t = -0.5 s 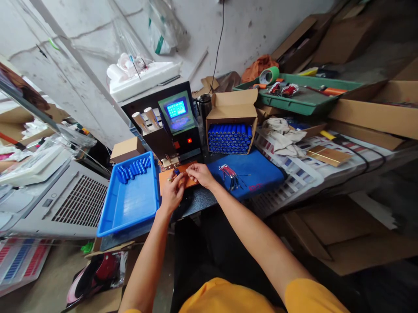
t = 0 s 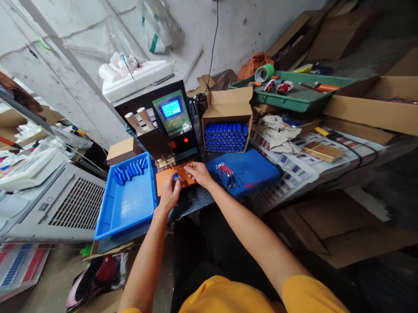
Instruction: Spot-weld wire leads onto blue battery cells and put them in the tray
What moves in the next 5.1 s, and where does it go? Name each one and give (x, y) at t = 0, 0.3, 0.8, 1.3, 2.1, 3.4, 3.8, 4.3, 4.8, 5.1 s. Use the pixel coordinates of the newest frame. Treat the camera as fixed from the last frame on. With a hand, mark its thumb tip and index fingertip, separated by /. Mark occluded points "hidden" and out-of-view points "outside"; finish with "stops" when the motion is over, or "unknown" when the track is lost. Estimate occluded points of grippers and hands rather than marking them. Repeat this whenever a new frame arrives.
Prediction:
blue battery cell: (176, 177) (172, 175) (173, 173) (173, 172) (174, 172) (174, 172) (178, 175) (226, 146) (246, 129) (245, 131)
red and black wire lead: (184, 170) (182, 170) (182, 169) (178, 168) (175, 168) (177, 169) (176, 176) hidden hidden hidden
left hand: (179, 180)/(178, 171) (174, 174)/(177, 175) (178, 174)/(177, 175) (176, 174)/(177, 173) (176, 175)/(177, 175) (176, 175)/(178, 176) (179, 177)/(178, 175) (182, 184)/(180, 180) stops
right hand: (183, 167)/(187, 171) (183, 167)/(186, 171) (182, 166)/(186, 171) (178, 166)/(181, 171) (173, 167)/(175, 170) (175, 167)/(176, 172) (176, 174)/(179, 179) (226, 152)/(224, 143) (243, 133)/(246, 127) (243, 137)/(246, 127)

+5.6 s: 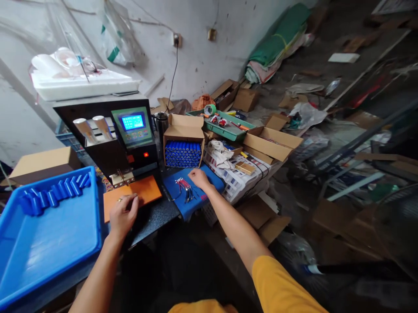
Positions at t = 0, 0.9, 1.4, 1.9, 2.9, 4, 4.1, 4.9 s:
red and black wire lead: hidden (182, 175) (188, 165) (156, 187) (129, 192) (136, 186) (137, 185) (131, 181)
left hand: (138, 197)/(138, 197) (138, 197)/(137, 197) (138, 197)/(138, 195) (155, 192)/(155, 192) (81, 183)/(66, 180) (132, 191)/(132, 191) stops
right hand: (189, 174)/(188, 177) (182, 173)/(184, 177) (187, 158)/(189, 161) (156, 174)/(159, 177) (128, 188)/(132, 190) (136, 181)/(138, 186) (136, 181)/(138, 185) (128, 179)/(130, 182)

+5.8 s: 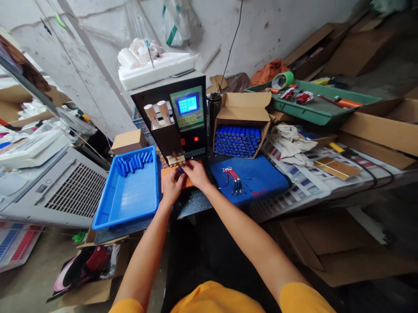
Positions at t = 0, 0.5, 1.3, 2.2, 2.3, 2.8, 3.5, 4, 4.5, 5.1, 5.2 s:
red and black wire lead: (183, 166) (184, 170) (183, 177) (186, 174) (188, 173) (190, 170) (186, 166) stops
right hand: (182, 165)/(183, 168) (184, 169)/(190, 175) (183, 177)/(185, 177) (189, 172)/(189, 175) (190, 171)/(190, 173) (192, 167)/(193, 172) (187, 165)/(188, 169) (183, 166)/(183, 168) stops

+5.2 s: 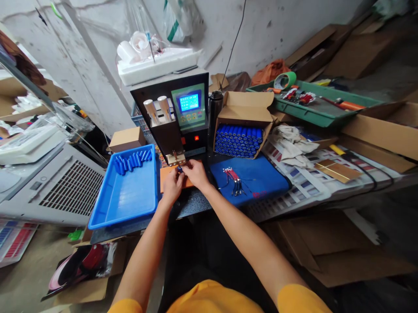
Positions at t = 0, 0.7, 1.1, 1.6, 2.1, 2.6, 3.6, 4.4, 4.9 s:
blue battery cell: (180, 170) (181, 171) (182, 178) (263, 138) (261, 136) hidden hidden hidden hidden
left hand: (182, 173)/(183, 171) (183, 173)/(184, 172) (187, 179)/(184, 174) (190, 182)/(187, 179) stops
right hand: (182, 166)/(182, 169) (183, 168)/(184, 170) (186, 176)/(185, 181) (262, 144)/(262, 136) (264, 141)/(263, 132) (242, 166)/(239, 168) (231, 166)/(232, 171) (236, 165)/(236, 169) (227, 167)/(230, 172)

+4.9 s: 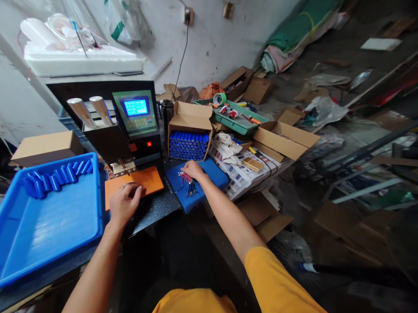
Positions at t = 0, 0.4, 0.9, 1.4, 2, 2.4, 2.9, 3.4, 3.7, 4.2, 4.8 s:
blue battery cell: hidden hidden hidden hidden hidden hidden hidden (91, 168) (118, 179) (133, 177) (132, 176)
red and black wire lead: (182, 171) (190, 159) (187, 160) (159, 176) (136, 186) (131, 179) (137, 182) (136, 179) (140, 178) (141, 174) (137, 171)
left hand: (142, 186)/(140, 188) (142, 186)/(140, 188) (141, 186)/(141, 186) (160, 186)/(159, 182) (136, 185)/(137, 188) (105, 179)/(108, 180) (96, 156)/(97, 159) (92, 160)/(91, 163) (116, 175)/(116, 173) (138, 178)/(138, 176) (137, 178)/(137, 172)
right hand: (182, 169)/(185, 172) (186, 149)/(190, 156) (184, 149)/(187, 157) (156, 161)/(159, 170) (136, 184)/(139, 186) (133, 176)/(136, 179) (137, 176)/(139, 179) (137, 175)/(140, 178) (140, 173)/(143, 177) (142, 171)/(144, 174) (137, 169)/(138, 171)

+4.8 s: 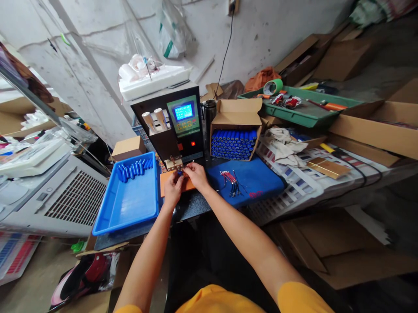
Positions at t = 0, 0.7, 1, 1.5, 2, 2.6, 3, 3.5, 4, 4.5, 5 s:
red and black wire lead: (183, 170) (181, 169) (180, 170) (180, 169) (181, 171) (185, 175) (184, 173) (183, 178) (185, 176) (186, 172) (183, 170)
left hand: (183, 175)/(183, 171) (181, 176)/(182, 171) (181, 176)/(182, 171) (181, 176)/(182, 171) (182, 176)/(182, 171) (177, 185)/(173, 180) (173, 182)/(174, 185) (183, 177)/(183, 180) (185, 185)/(185, 175) (182, 177)/(181, 177) (181, 177)/(182, 174)
right hand: (183, 168)/(184, 170) (180, 169)/(180, 170) (180, 169)/(180, 170) (180, 168)/(180, 170) (181, 171)/(183, 175) (184, 172)/(187, 176) (184, 172)/(187, 176) (183, 176)/(186, 178) (186, 172)/(188, 175) (187, 170)/(189, 173) (183, 169)/(185, 173)

